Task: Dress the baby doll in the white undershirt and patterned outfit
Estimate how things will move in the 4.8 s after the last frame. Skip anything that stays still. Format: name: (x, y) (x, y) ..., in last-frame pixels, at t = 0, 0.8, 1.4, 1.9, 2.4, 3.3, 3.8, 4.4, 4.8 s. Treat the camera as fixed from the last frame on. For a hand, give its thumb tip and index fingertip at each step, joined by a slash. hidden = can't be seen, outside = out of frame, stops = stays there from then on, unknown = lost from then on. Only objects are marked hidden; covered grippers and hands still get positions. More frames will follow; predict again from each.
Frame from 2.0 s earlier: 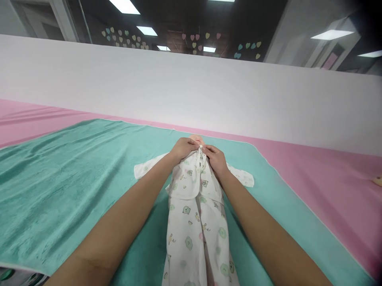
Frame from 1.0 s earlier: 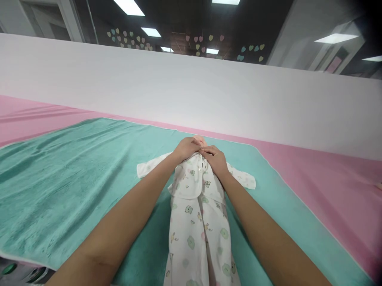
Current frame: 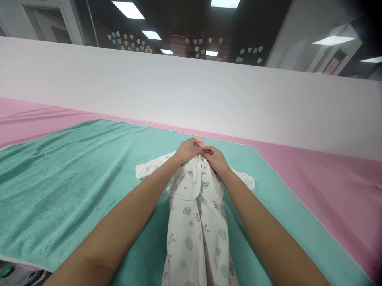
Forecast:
left hand: (200, 149)/(199, 148) (197, 150)/(197, 149) (199, 149)/(199, 149) (196, 149)/(201, 150) (193, 153)/(200, 151) (194, 150)/(199, 151) (193, 151)/(197, 152) (192, 150)/(197, 150) (204, 158)/(200, 159)
right hand: (201, 153)/(201, 150) (201, 153)/(201, 149) (202, 154)/(201, 150) (200, 157)/(200, 152) (206, 162)/(202, 159) (206, 162)/(199, 152) (206, 162)/(198, 153) (204, 160)/(199, 152) (206, 158)/(207, 163)

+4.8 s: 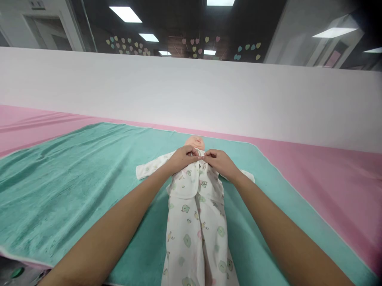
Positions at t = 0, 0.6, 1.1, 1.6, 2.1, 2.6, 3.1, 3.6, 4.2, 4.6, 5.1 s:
left hand: (202, 156)/(198, 158) (201, 153)/(199, 155) (201, 153)/(197, 156) (196, 159)/(198, 156) (199, 154)/(200, 153) (193, 158)/(196, 157) (191, 167)/(194, 169) (200, 172)/(198, 171) (198, 168)/(197, 172) stops
right hand: (204, 157)/(205, 161) (203, 156)/(202, 160) (202, 158)/(202, 157) (200, 160)/(202, 158) (202, 158)/(200, 157) (197, 166)/(194, 161) (197, 173)/(201, 176) (204, 171)/(203, 175) (204, 171)/(204, 172) (205, 169)/(205, 174) (202, 172)/(204, 172)

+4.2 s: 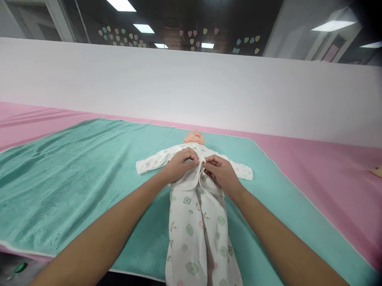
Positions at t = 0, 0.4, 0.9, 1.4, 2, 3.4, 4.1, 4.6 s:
left hand: (198, 161)/(198, 166) (199, 162)/(198, 164) (198, 163)/(198, 167) (200, 161)/(197, 168) (197, 163)/(196, 168) (198, 162)/(199, 164) (199, 162)/(199, 167) (166, 158)/(164, 154)

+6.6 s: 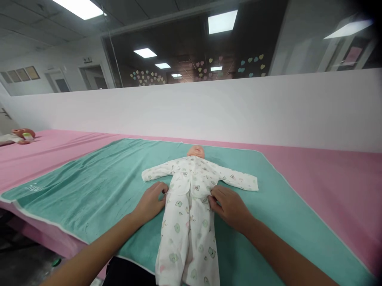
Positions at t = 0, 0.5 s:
right hand: (212, 198)/(216, 205) (208, 206)/(204, 201)

